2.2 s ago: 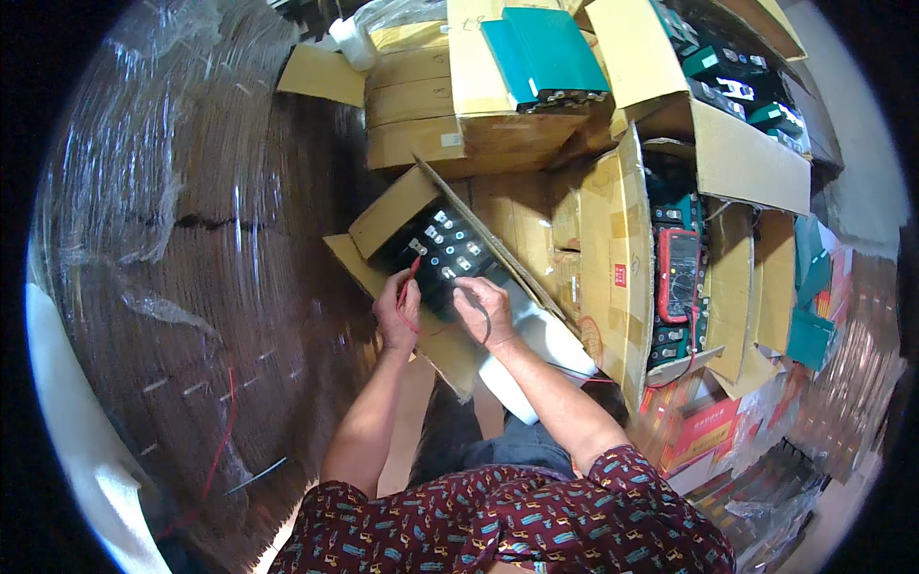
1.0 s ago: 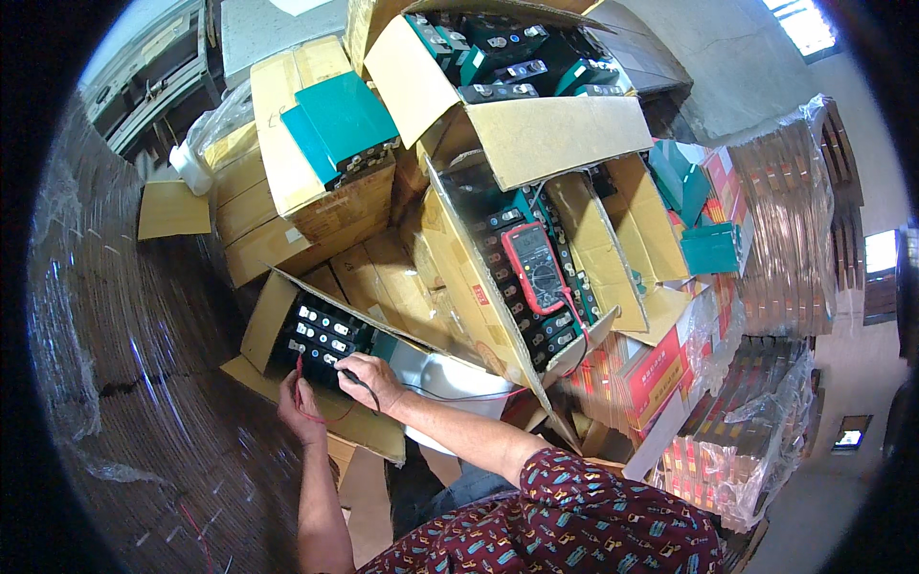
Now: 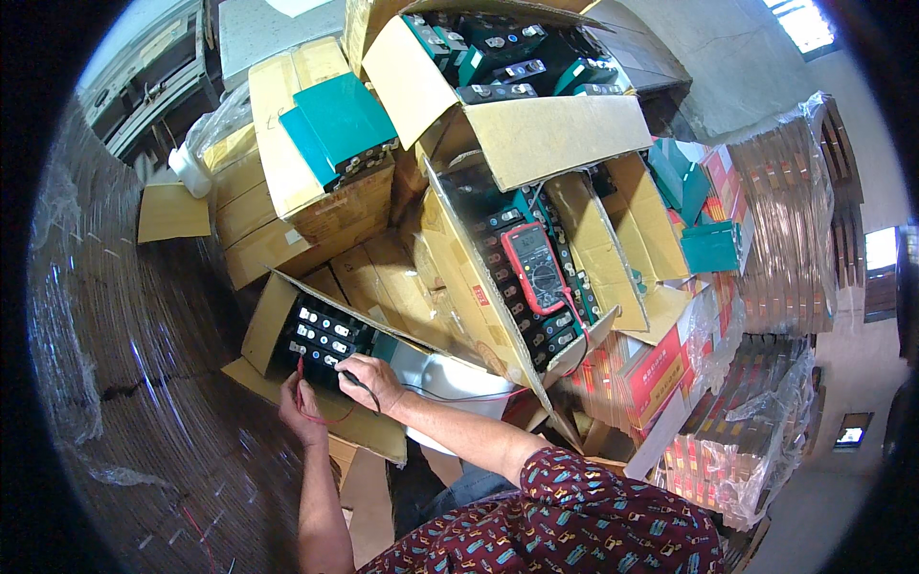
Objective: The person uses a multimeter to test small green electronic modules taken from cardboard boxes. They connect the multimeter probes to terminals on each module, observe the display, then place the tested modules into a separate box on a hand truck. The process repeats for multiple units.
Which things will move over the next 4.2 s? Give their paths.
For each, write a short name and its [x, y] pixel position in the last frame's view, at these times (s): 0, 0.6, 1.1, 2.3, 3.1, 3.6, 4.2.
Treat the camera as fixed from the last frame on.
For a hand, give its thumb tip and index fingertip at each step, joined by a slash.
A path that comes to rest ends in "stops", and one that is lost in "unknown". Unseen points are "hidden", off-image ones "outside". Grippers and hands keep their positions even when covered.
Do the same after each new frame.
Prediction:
green battery module: [316, 354] [316, 354] [316, 354] [314, 359] [332, 355] [445, 434] [619, 438]
left hand: [301, 382]/[296, 374] [300, 382]/[295, 374] [301, 383]/[295, 375] [319, 350]/[293, 355] [321, 357]/[311, 356] [356, 390]/[393, 385] [528, 437]/[518, 429]
right hand: [340, 377]/[339, 368] [339, 378]/[338, 368] [341, 379]/[339, 370] [359, 361]/[345, 345] [360, 365]/[374, 356] [502, 459]/[502, 437] [639, 445]/[631, 444]

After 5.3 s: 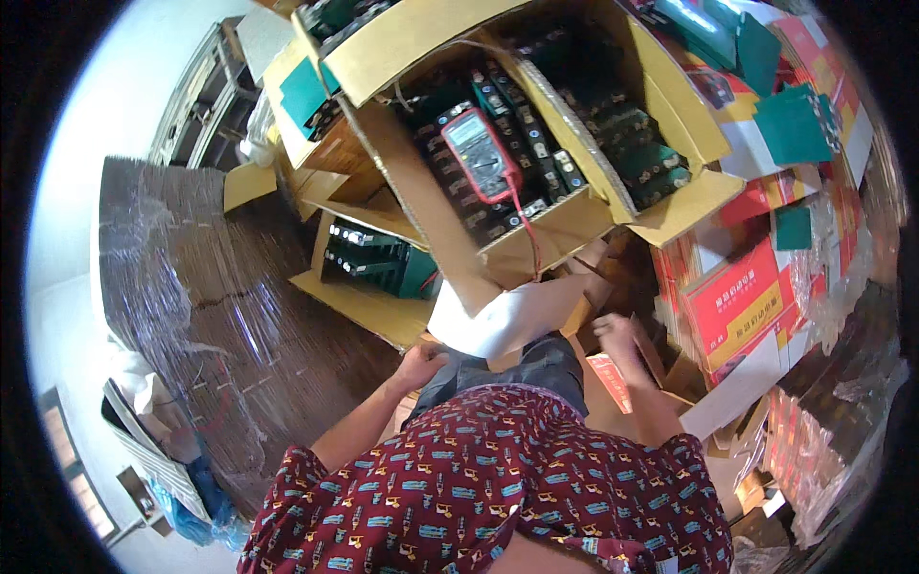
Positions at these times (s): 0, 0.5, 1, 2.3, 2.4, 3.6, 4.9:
red multimeter probe: hidden hidden hidden [355, 266] [359, 263] [366, 218] [364, 219]
black multimeter probe: hidden hidden hidden [332, 294] [332, 297] [343, 275] [358, 262]
white foam sheet: [498, 316] [476, 308] [468, 304] stops
left hand: [445, 357]/[445, 351] [442, 325]/[445, 320] [434, 287]/[438, 288] [339, 299]/[333, 283] [337, 299]/[331, 283] [342, 267]/[346, 257] [361, 256]/[362, 248]
right hand: [600, 329]/[595, 324] [480, 299]/[471, 276] [489, 364]/[498, 360] [362, 288]/[352, 270] [364, 284]/[355, 264] [360, 223]/[361, 221] [358, 223]/[359, 222]

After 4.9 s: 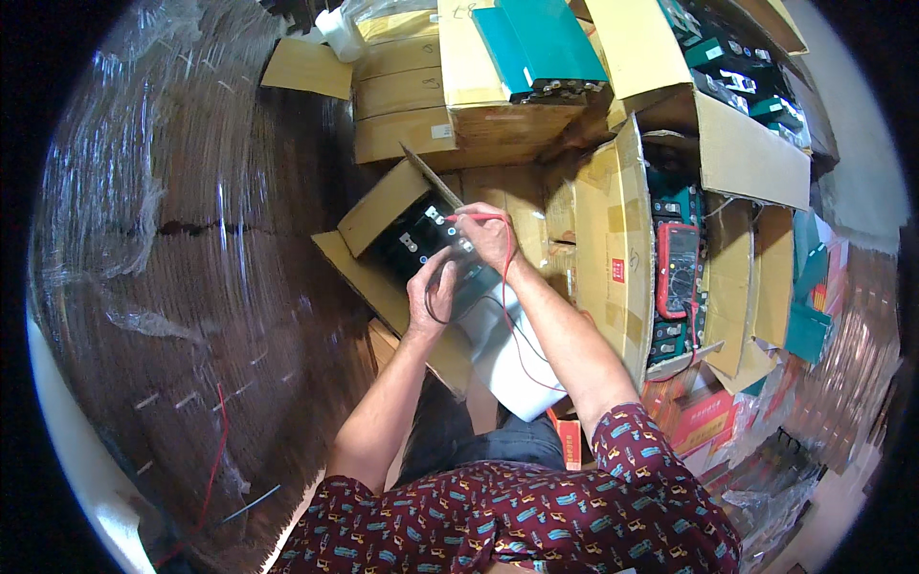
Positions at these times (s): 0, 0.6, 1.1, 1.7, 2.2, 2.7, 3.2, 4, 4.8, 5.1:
red multimeter probe: [467, 217] [463, 215] [460, 217] [462, 216] [443, 237] [444, 238] [443, 239] [435, 239] stops
black multimeter probe: [438, 268] [438, 268] [428, 266] [435, 269] [410, 300] [411, 301] [414, 299] [402, 295] stops
left hand: [450, 265]/[451, 252] [449, 264]/[447, 251] [439, 262]/[438, 251] [444, 266]/[444, 251] [421, 293]/[419, 281] [421, 293]/[420, 280] [424, 294]/[424, 281] [410, 289]/[411, 277] stops
right hand: [459, 218]/[454, 214] [453, 218]/[450, 217] [443, 220]/[443, 216] [454, 216]/[449, 214] [438, 241]/[435, 237] [437, 242]/[435, 238] [434, 246]/[431, 240] [420, 246]/[419, 242] stops

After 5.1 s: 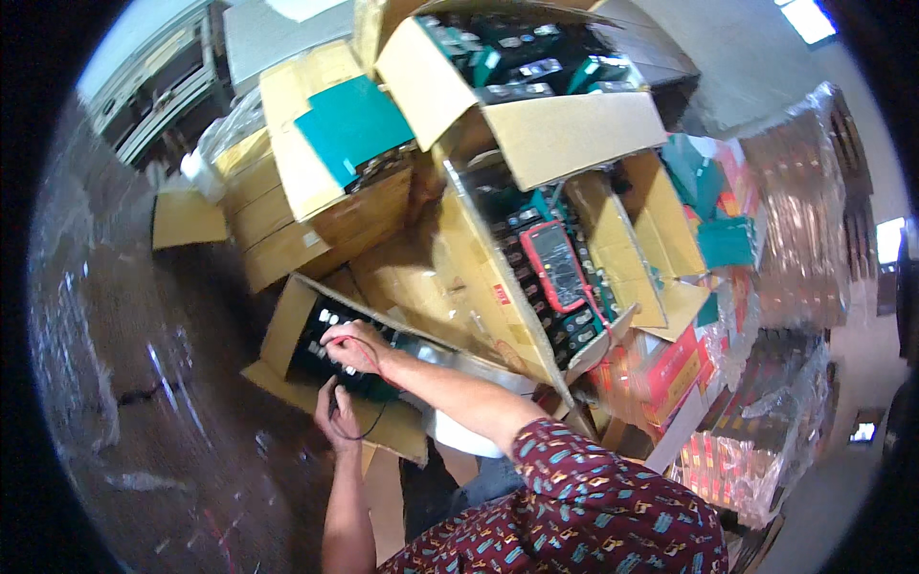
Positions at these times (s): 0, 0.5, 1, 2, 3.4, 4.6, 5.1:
red multimeter probe: [337, 340] [454, 391] [462, 403] [464, 410] hidden hidden hidden
black multimeter probe: [333, 396] [443, 398] [452, 401] [456, 407] hidden hidden hidden
green battery module: [330, 360] [330, 360] [335, 352] [331, 365] [371, 122] [352, 380] [500, 454]
left hand: [338, 389]/[334, 377] [388, 395]/[367, 372] [342, 339]/[293, 335] [334, 355]/[324, 368] [385, 152]/[386, 171] [337, 394]/[324, 378] [482, 461]/[487, 438]
right hand: [329, 349]/[325, 344] [436, 379]/[432, 378] [445, 405]/[443, 400] [450, 415]/[450, 406] [467, 408]/[466, 404] [476, 430]/[467, 422] [501, 464]/[495, 456]

